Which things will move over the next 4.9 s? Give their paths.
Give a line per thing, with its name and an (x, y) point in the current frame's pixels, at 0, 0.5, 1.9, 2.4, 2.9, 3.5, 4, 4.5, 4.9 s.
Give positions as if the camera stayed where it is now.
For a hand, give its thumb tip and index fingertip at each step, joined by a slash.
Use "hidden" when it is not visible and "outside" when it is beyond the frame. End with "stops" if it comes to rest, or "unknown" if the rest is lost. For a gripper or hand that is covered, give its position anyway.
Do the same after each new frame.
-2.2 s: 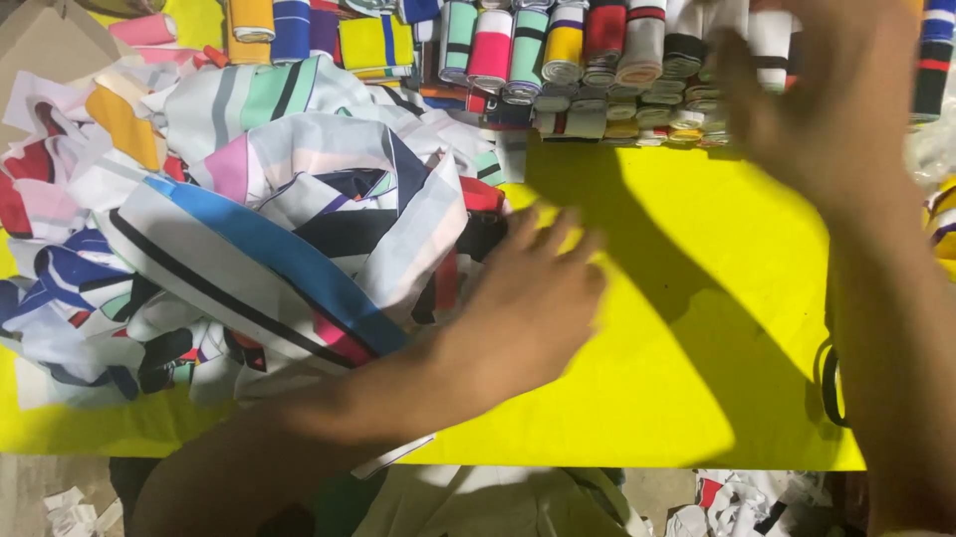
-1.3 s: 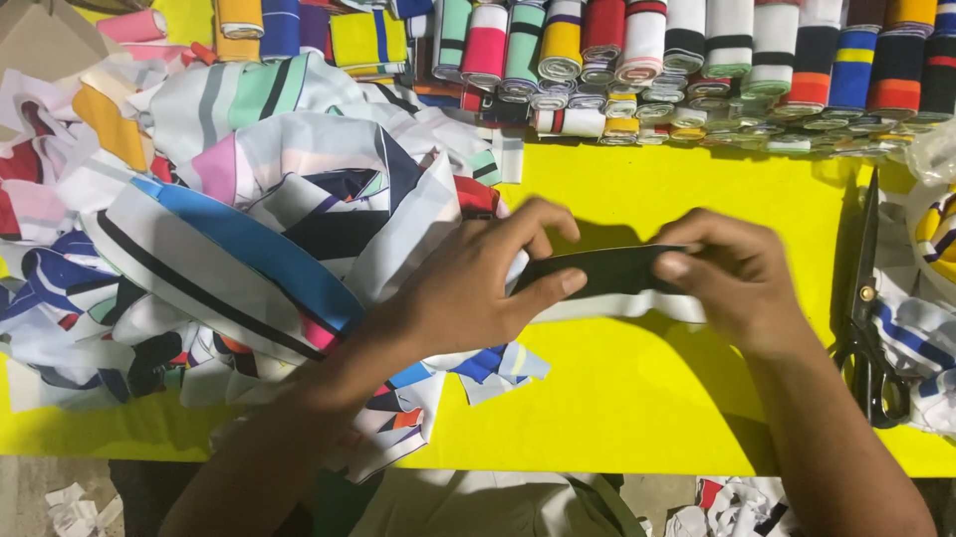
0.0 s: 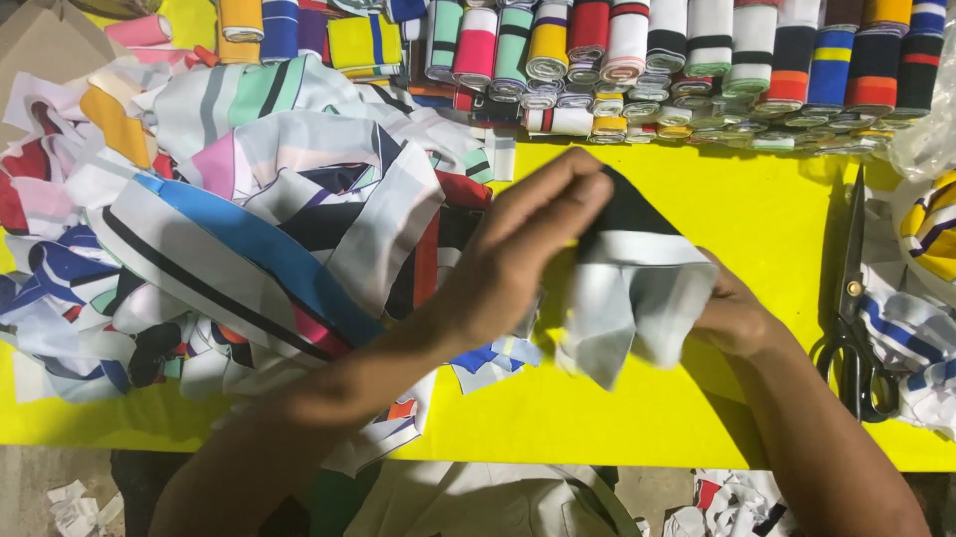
black and white fabric strip: (630, 254) (613, 280) (596, 258) (590, 258) (591, 262) (595, 258) stops
left hand: (600, 193)/(602, 222) (612, 343)/(617, 201) (563, 253)/(589, 226) (562, 251)/(586, 237) (582, 261)/(595, 239) (581, 254)/(597, 231) (582, 257)/(596, 229) (569, 249)/(592, 230) (564, 240)/(590, 231)
right hand: (672, 308)/(643, 312) (647, 273)/(634, 257) (618, 254)/(621, 220) (608, 258)/(606, 230) (616, 248)/(613, 234) (615, 254)/(613, 230) (619, 250)/(617, 228) (628, 254)/(617, 238) (625, 252)/(608, 244)

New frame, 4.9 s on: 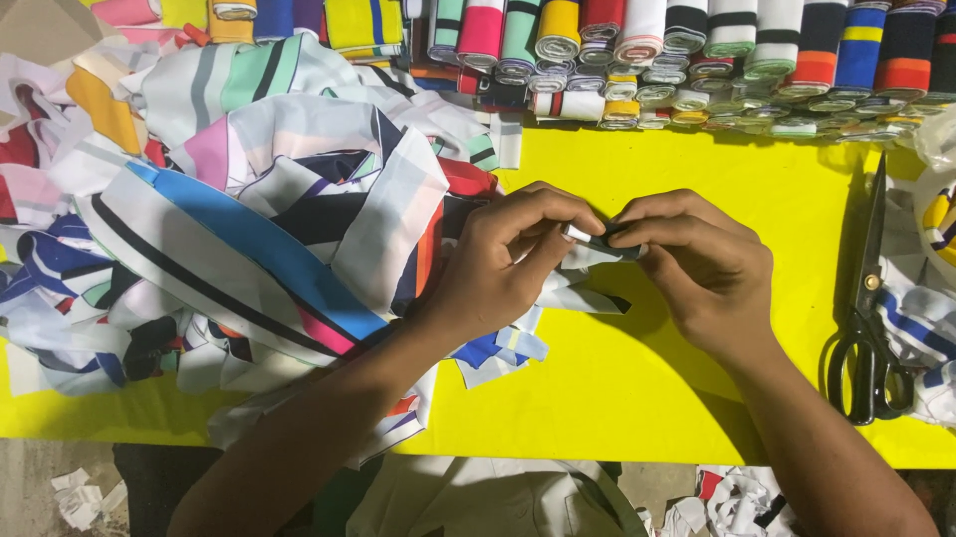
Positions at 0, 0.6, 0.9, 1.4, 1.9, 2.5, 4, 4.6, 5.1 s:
left hand: (571, 231)/(598, 222) (591, 252)/(600, 214) (588, 245)/(594, 212) (589, 243)/(594, 215) (589, 243)/(597, 218) (588, 246)/(599, 214) (592, 245)/(601, 205) (590, 242)/(597, 214) (585, 247)/(602, 220)
right hand: (634, 244)/(616, 235) (621, 247)/(625, 211) (619, 251)/(626, 206) (626, 242)/(620, 216) (623, 243)/(617, 216) (631, 243)/(625, 218) (627, 243)/(628, 219) (620, 246)/(617, 214) (629, 246)/(624, 222)

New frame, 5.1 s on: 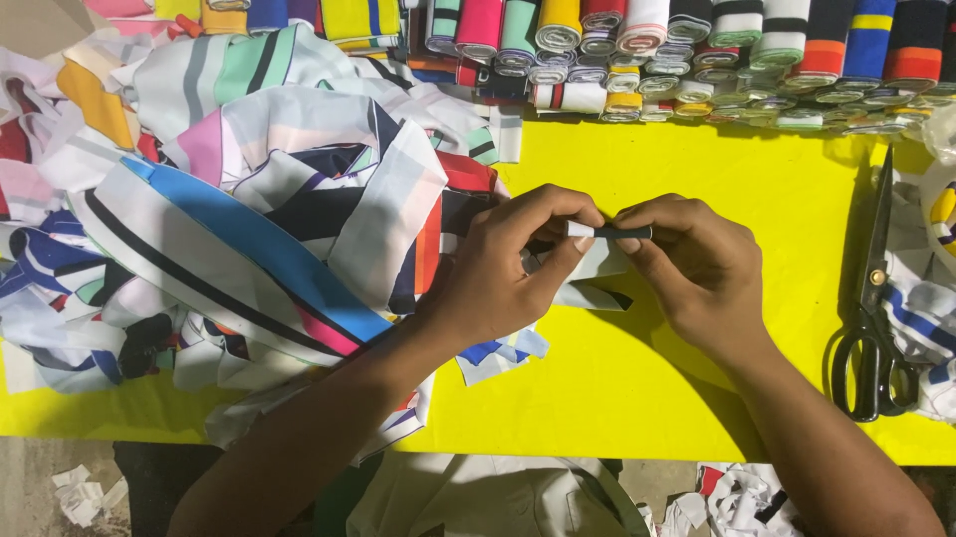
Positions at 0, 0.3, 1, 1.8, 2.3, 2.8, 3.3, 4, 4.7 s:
black and white fabric strip: (605, 239) (603, 243) (600, 232) (564, 235) (587, 215) (590, 210) (590, 222) stops
left hand: (586, 243)/(603, 216) (568, 235)/(595, 220) (590, 237)/(585, 218) (578, 221)/(581, 181) (589, 228)/(584, 185) (572, 218)/(577, 189) (562, 217)/(583, 193) (579, 224)/(580, 192) (569, 223)/(587, 203)
right hand: (631, 242)/(626, 218) (635, 247)/(626, 224) (649, 241)/(653, 218) (594, 280)/(592, 237) (606, 215)/(603, 200) (614, 222)/(608, 194) (620, 222)/(612, 199) (606, 225)/(603, 189) (613, 225)/(604, 200)

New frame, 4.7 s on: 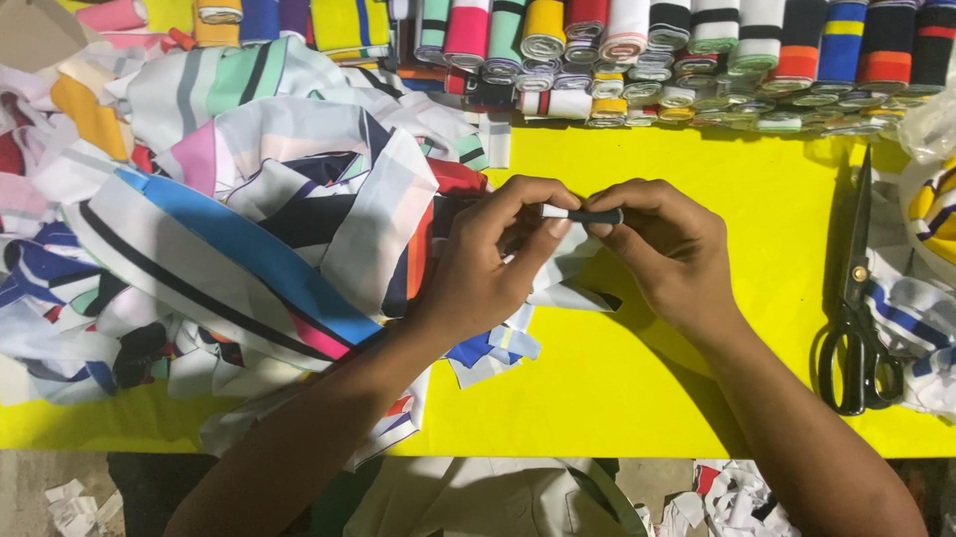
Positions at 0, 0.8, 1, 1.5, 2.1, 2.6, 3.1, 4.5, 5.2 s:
left hand: (556, 226)/(573, 206) (564, 230)/(567, 203) (564, 229)/(566, 203) (558, 226)/(564, 197) (526, 219)/(560, 205) (564, 229)/(566, 189) (562, 226)/(563, 198) (563, 228)/(564, 192) (524, 212)/(566, 199)
right hand: (600, 228)/(591, 203) (592, 227)/(589, 193) (592, 226)/(586, 204) (596, 226)/(588, 201) (618, 235)/(592, 207) (594, 224)/(586, 196) (590, 226)/(582, 203) (597, 221)/(585, 196) (611, 226)/(594, 204)

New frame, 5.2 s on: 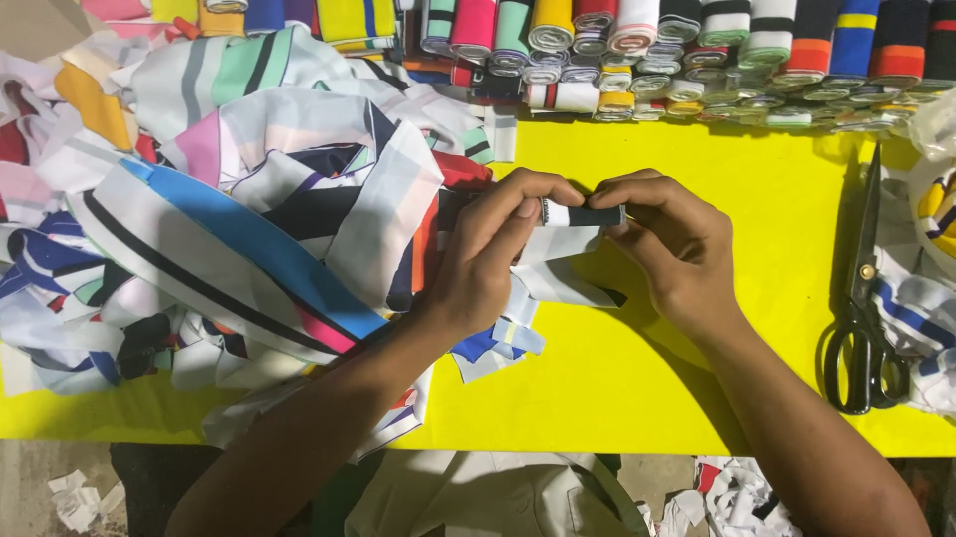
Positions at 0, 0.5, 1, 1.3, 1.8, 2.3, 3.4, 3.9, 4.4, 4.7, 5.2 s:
black and white fabric strip: (580, 221) (585, 207) (582, 209) (576, 205) (573, 214) (573, 200) (578, 212) (577, 205) (582, 207) (581, 208) (576, 217)
left hand: (531, 205)/(573, 193) (570, 220)/(577, 180) (569, 217)/(574, 188) (567, 218)/(567, 188) (580, 238)/(577, 185) (566, 209)/(566, 175) (555, 224)/(574, 192) (571, 222)/(572, 187) (566, 219)/(569, 188) (563, 222)/(566, 189) (570, 233)/(567, 191)
right hand: (618, 221)/(601, 199) (607, 217)/(597, 193) (603, 218)/(593, 198) (599, 219)/(586, 196) (598, 220)/(577, 185) (612, 211)/(595, 160) (611, 222)/(602, 193) (602, 216)/(597, 176) (605, 219)/(594, 187) (611, 221)/(605, 194) (613, 232)/(605, 201)

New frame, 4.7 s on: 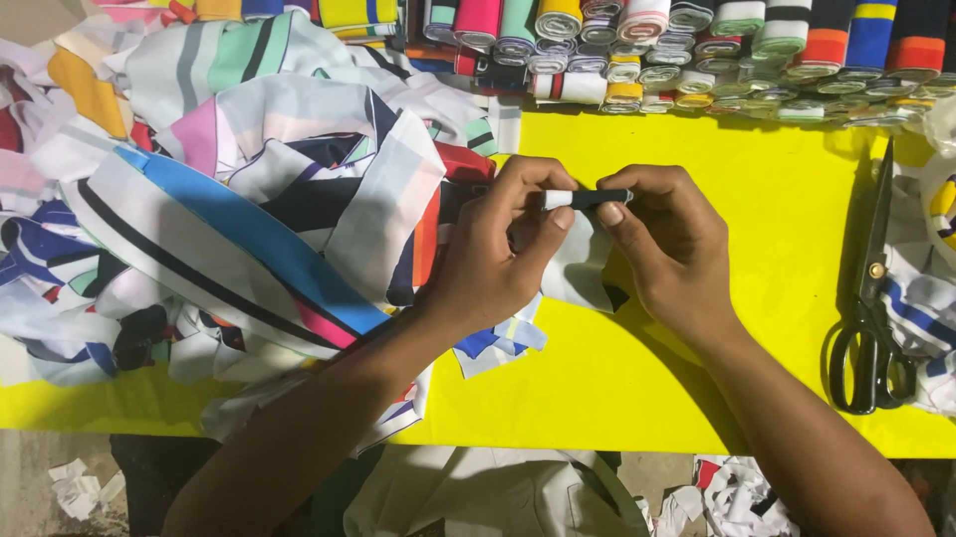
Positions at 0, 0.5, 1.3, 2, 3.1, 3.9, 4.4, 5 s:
left hand: (566, 217)/(570, 183) (573, 229)/(571, 184) (570, 216)/(568, 178) (569, 212)/(571, 179) (575, 217)/(573, 181) (586, 227)/(580, 172) (573, 223)/(575, 182) (546, 207)/(574, 165)

